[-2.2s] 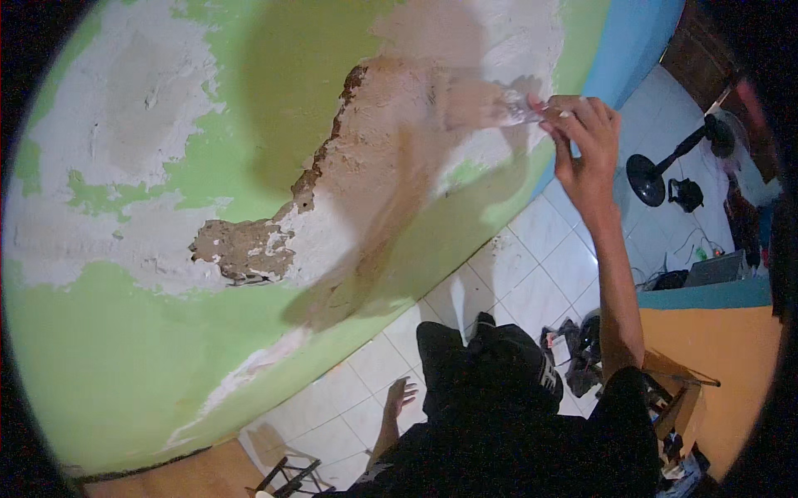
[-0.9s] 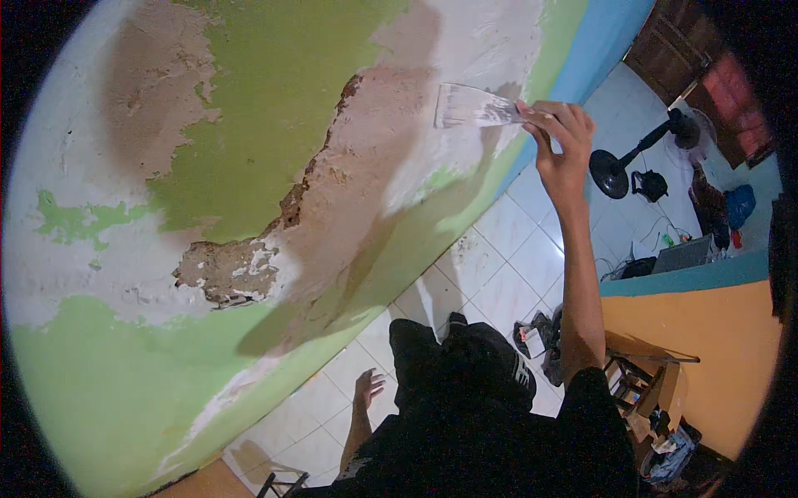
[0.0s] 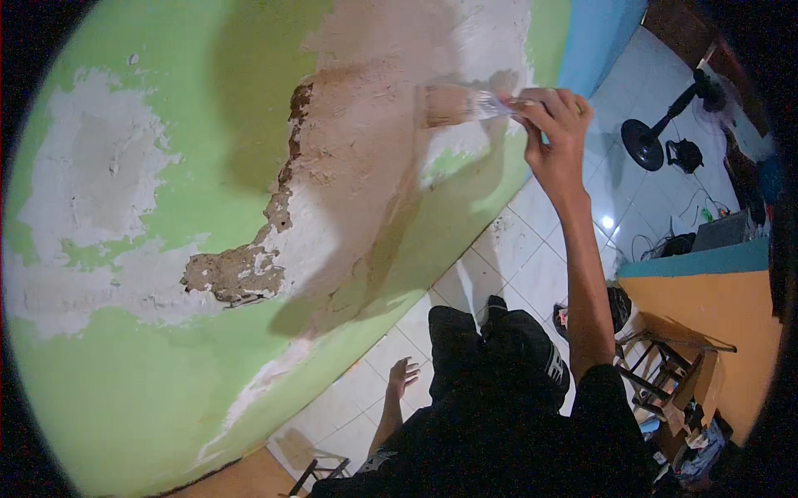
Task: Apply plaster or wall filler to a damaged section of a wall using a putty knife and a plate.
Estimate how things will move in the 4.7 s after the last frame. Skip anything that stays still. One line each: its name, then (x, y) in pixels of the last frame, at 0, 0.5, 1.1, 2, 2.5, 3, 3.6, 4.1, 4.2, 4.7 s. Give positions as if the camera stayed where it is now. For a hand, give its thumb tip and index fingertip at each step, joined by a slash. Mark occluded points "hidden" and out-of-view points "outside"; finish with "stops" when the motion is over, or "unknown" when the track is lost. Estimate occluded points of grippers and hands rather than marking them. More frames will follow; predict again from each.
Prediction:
putty knife with green handle: (484, 106) (439, 141) (412, 117) (421, 163) (391, 187) (412, 206) (413, 184) (412, 198) (408, 179) (389, 172)
left hand: (405, 361)/(411, 360) (409, 364)/(415, 363) (416, 366)/(421, 365) outside unknown
right hand: (526, 124)/(500, 105) (480, 155)/(464, 134) (470, 134)/(461, 113) (436, 193)/(438, 168) (421, 218)/(422, 194) (437, 236)/(432, 222) (423, 198)/(427, 219) (429, 207)/(427, 229) (424, 192)/(421, 214) (414, 184)/(418, 195)

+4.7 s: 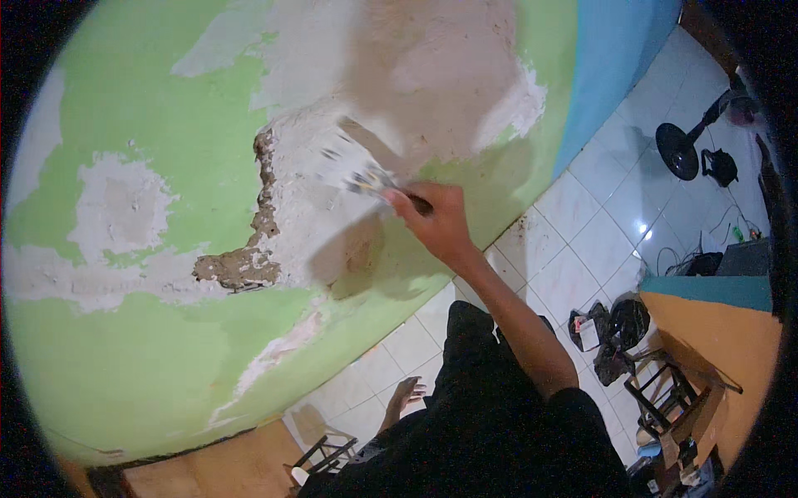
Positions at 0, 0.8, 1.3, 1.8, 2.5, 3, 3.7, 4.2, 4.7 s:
putty knife with green handle: (372, 182) (426, 191) (449, 162) (435, 185) (366, 207) (373, 210) (428, 276) (377, 315) (280, 207)
left hand: (416, 376)/(421, 375) (408, 360)/(413, 361) (416, 370)/(421, 370) (408, 358)/(415, 357) (415, 373)/(421, 373) (416, 375)/(422, 373) (419, 400)/(426, 398) (439, 419)/(441, 413) (414, 406)/(421, 402)
right hand: (392, 194)/(401, 203) (432, 207)/(438, 213) (458, 180)/(466, 188) (444, 200)/(453, 207) (391, 218)/(400, 232) (390, 221)/(401, 233) (431, 300)/(434, 288) (379, 316)/(382, 305) (256, 248)/(270, 210)

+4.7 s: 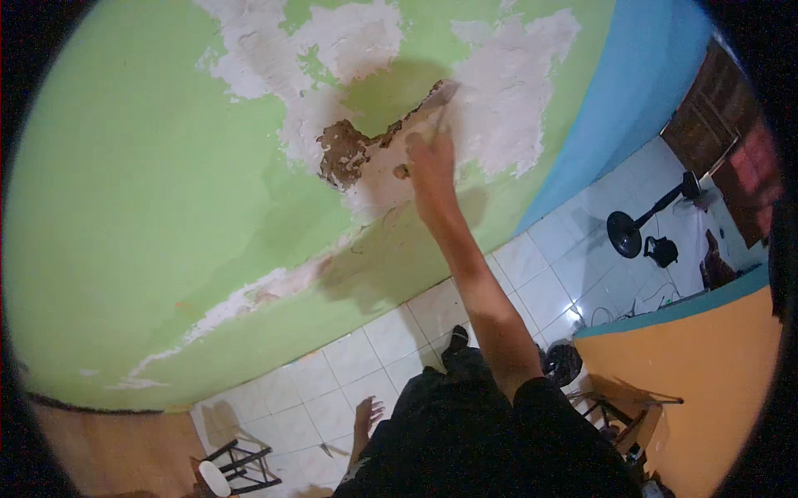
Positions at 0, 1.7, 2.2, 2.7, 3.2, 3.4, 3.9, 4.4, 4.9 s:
putty knife with green handle: (439, 120) (375, 146) (385, 115) (407, 122) (397, 157) (381, 121) (418, 67) (395, 100) (480, 78)
left hand: (371, 398)/(376, 397) (372, 401)/(378, 401) (368, 397)/(373, 396) (370, 414)/(374, 409) (364, 383)/(369, 383) (376, 392)/(381, 392) (371, 408)/(377, 407) (372, 395)/(377, 395) (372, 401)/(378, 401)
right hand: (406, 134)/(416, 122) (424, 143)/(406, 133) (444, 98)/(403, 94) (461, 119)/(441, 110) (423, 141)/(436, 143) (404, 104)/(419, 105) (444, 47)/(443, 42) (421, 76)/(420, 61) (533, 67)/(534, 76)

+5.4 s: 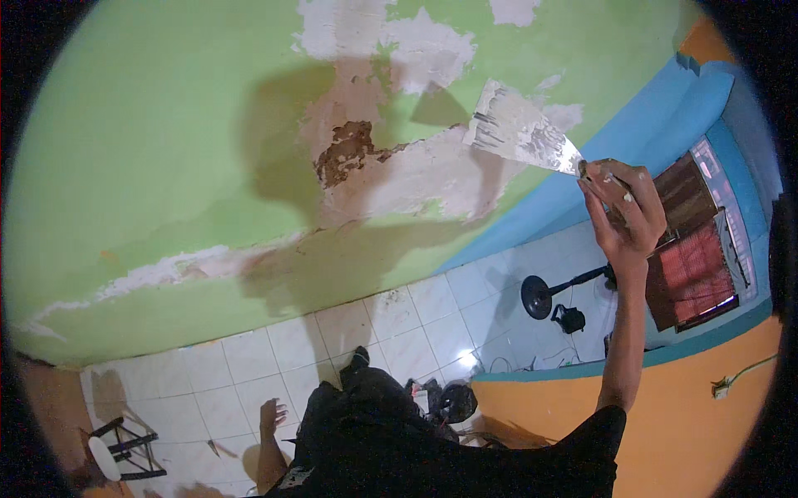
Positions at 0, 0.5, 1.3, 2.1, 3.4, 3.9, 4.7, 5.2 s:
putty knife with green handle: (549, 147) (473, 175) (430, 141) (401, 137) (434, 110) (531, 156) (477, 232) (381, 204)
left hand: (274, 397)/(279, 399) (283, 423)/(289, 423) (280, 411)/(285, 412) (285, 411)/(289, 411) (274, 411)/(280, 409) (249, 340)/(253, 335) (366, 242)/(391, 217) (357, 286)/(358, 282)
right hand: (586, 187)/(592, 170) (492, 180)/(496, 171) (458, 123)/(459, 106) (426, 107)/(430, 98) (475, 106)/(488, 92) (579, 192)/(590, 175) (516, 247)/(526, 231) (413, 224)/(417, 211)

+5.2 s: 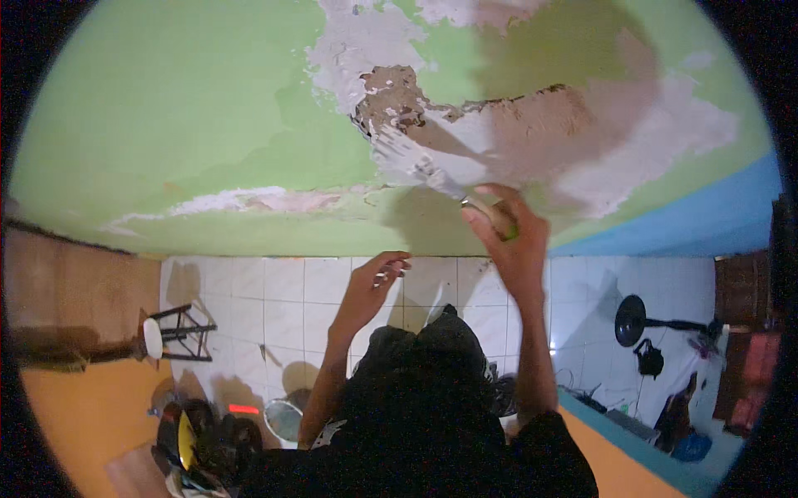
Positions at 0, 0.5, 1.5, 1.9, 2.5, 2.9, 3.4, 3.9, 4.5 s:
putty knife with green handle: (436, 178) (481, 111) (482, 158) (469, 109) (514, 102) (486, 127) (535, 99) (522, 150) (453, 165)
left hand: (400, 265)/(407, 259) (513, 132)/(530, 135) (532, 163)/(541, 183) (494, 111)/(527, 111) (552, 117)/(570, 114) (503, 139)/(542, 132) (566, 117)/(578, 109) (562, 171)/(575, 167) (486, 182)/(500, 184)
right hand: (473, 216)/(487, 198) (530, 135)/(535, 118) (539, 173)/(540, 149) (535, 142)/(525, 119) (579, 135)/(567, 109) (550, 163)/(547, 147) (593, 132)/(583, 109) (571, 178)/(582, 200) (519, 192)/(504, 174)

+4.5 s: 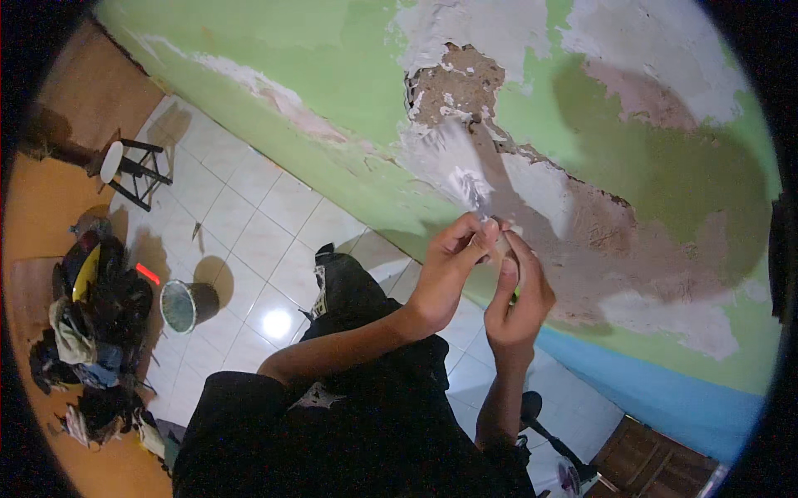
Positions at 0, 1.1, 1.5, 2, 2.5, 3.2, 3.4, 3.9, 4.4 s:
putty knife with green handle: (471, 190) (384, 127) (387, 111) (358, 109) (390, 110) (392, 110) (359, 119) (392, 120) (384, 127)
left hand: (489, 229)/(500, 239) (284, 127)/(300, 122) (244, 196)/(253, 192) (247, 179)/(251, 181) (230, 183)/(235, 187) (234, 183)/(238, 188) (242, 185)/(247, 191) stops
right hand: (512, 261)/(511, 234) (330, 117)/(351, 130) (341, 99)/(346, 115) (319, 102)/(329, 115) (345, 92)/(354, 104) (349, 98)/(361, 108) (315, 111)/(329, 123) (349, 111)/(356, 119) (335, 115)/(344, 123)

